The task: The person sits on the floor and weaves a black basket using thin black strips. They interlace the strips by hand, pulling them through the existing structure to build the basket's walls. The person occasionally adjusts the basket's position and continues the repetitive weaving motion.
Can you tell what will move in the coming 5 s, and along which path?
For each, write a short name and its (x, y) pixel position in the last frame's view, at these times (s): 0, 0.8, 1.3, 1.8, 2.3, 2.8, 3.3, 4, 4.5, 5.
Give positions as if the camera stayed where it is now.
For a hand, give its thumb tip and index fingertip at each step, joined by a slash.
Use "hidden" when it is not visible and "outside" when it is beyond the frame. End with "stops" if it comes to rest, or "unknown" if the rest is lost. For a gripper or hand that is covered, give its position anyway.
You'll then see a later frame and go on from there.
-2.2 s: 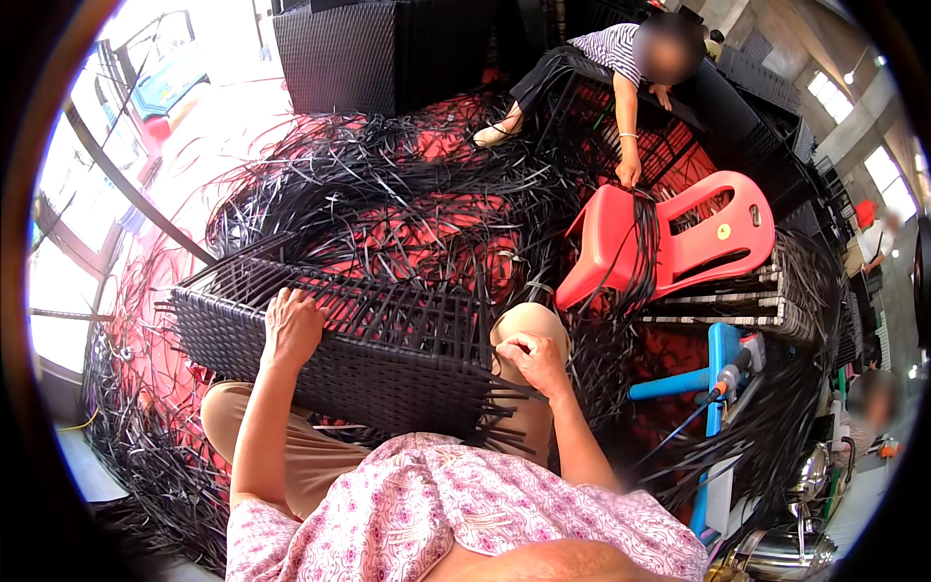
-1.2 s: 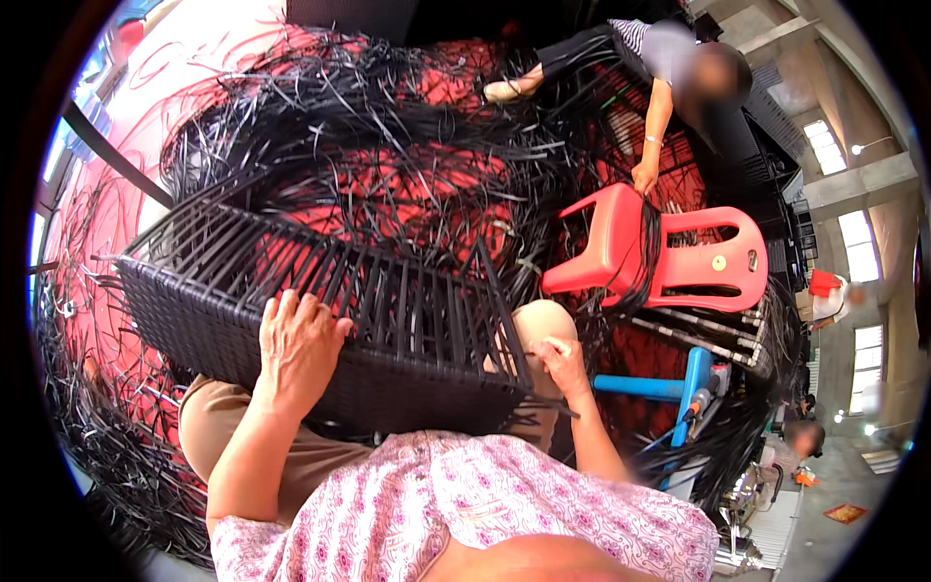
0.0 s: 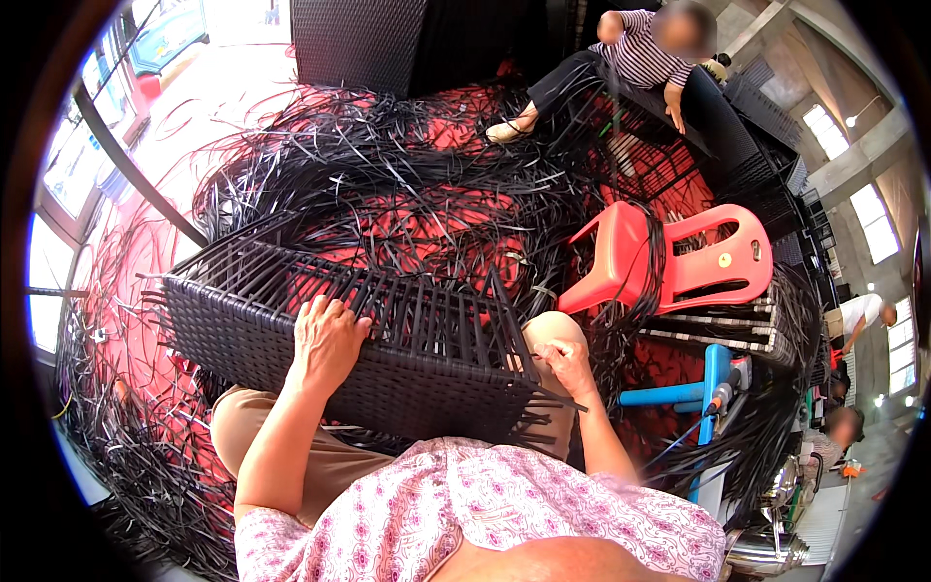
black woven basket: (349, 342) (348, 345) (349, 347) (355, 349) (373, 368) (361, 366) (363, 350) (372, 369) (369, 360) (366, 367)
left hand: (366, 321)/(350, 325) (365, 320)/(351, 322) (368, 322)/(352, 326) (369, 320)/(350, 322) (334, 306)/(327, 298) (328, 307)/(316, 307) (331, 315)/(323, 314) (358, 300)/(354, 262) (347, 388)/(332, 333) (332, 397)/(317, 366)
right hand: (539, 347)/(544, 357) (539, 344)/(541, 356) (538, 346)/(541, 357) (540, 348)/(539, 354) (538, 346)/(540, 357) (534, 352)/(537, 362) (528, 356)/(536, 363) (527, 360)/(533, 320) (443, 441)/(422, 392) (487, 386)/(491, 328)

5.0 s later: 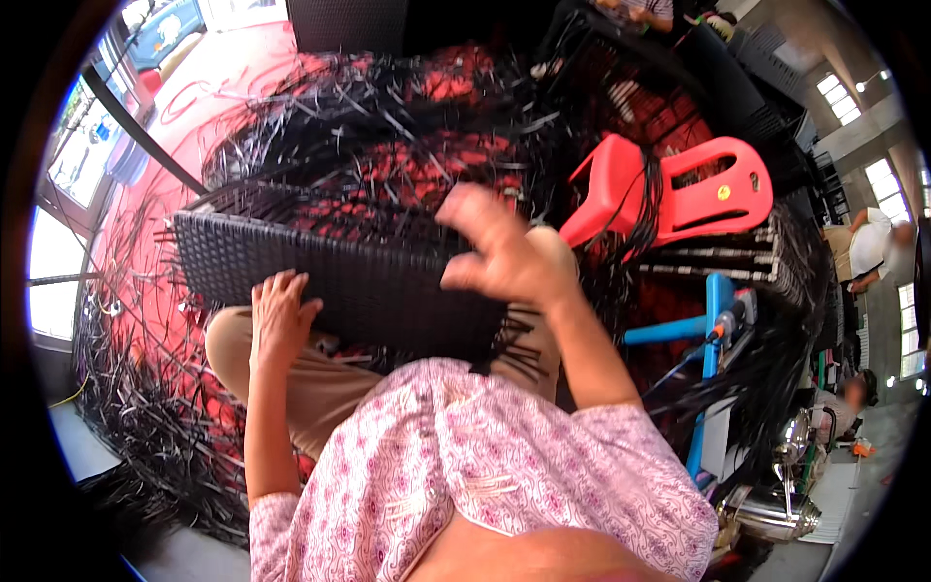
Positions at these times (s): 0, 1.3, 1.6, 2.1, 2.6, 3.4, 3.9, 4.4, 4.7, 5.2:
black woven basket: (349, 274) (375, 271) (374, 257) (373, 261) (374, 259) (379, 262) (376, 259) (376, 263) (374, 266) (368, 266)
left hand: (317, 303)/(305, 274) (412, 284)/(429, 276) (322, 188)/(326, 186) (340, 195)/(324, 198) (329, 202)/(316, 209) (300, 199)/(303, 201) (293, 194)/(306, 193) (278, 200)/(284, 198) (277, 203)/(281, 201) (255, 191)/(264, 188)
right hand: (454, 272)/(456, 215) (535, 247)/(531, 250) (542, 252)/(537, 252) (543, 257)/(538, 259) (535, 253)/(530, 256) (538, 255)/(534, 258) (532, 249)/(530, 247) (547, 255)/(545, 265) (539, 253)/(537, 265) (552, 256)/(552, 270)

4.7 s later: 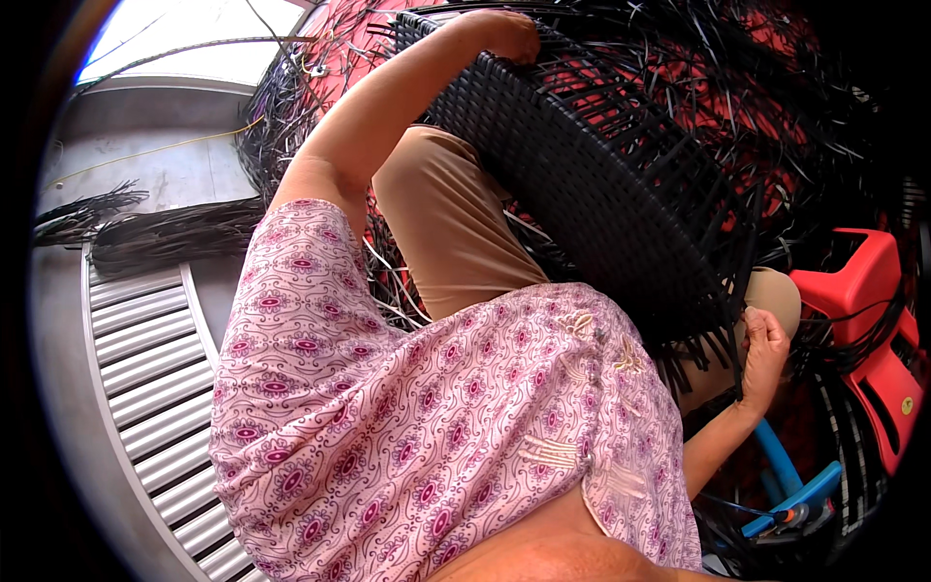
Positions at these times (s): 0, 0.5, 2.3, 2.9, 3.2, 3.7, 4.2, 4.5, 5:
black woven basket: (594, 189) (587, 186) (594, 171) (586, 163) (586, 164) (585, 161) (579, 160) stops
left hand: (516, 61)/(522, 60) (493, 38)/(505, 38) (473, 35)/(471, 32) (464, 22)/(456, 19) (461, 27)/(451, 21) (458, 18)/(454, 13) (447, 8)/(442, 6) (444, 9)/(439, 6) (448, 14)/outside
right hand: (754, 307)/(743, 313) (761, 319)/(750, 329) (753, 321)/(746, 330) (750, 321)/(744, 331) (752, 327)/(745, 336) (755, 319)/(745, 332) (754, 329)/(746, 339) (753, 328)/(746, 336) (753, 321)/(748, 331)

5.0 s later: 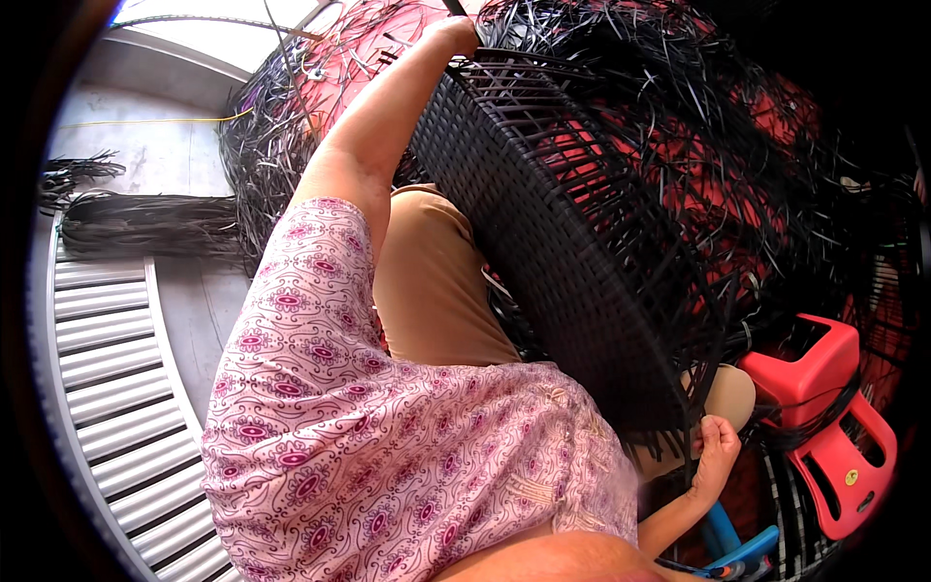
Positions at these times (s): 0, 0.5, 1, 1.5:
black woven basket: (570, 247) (570, 245) (565, 229) (556, 227)
left hand: (468, 56)/(466, 38) (471, 53)/(467, 43) (442, 33)/(437, 32) (402, 25)/(397, 27)

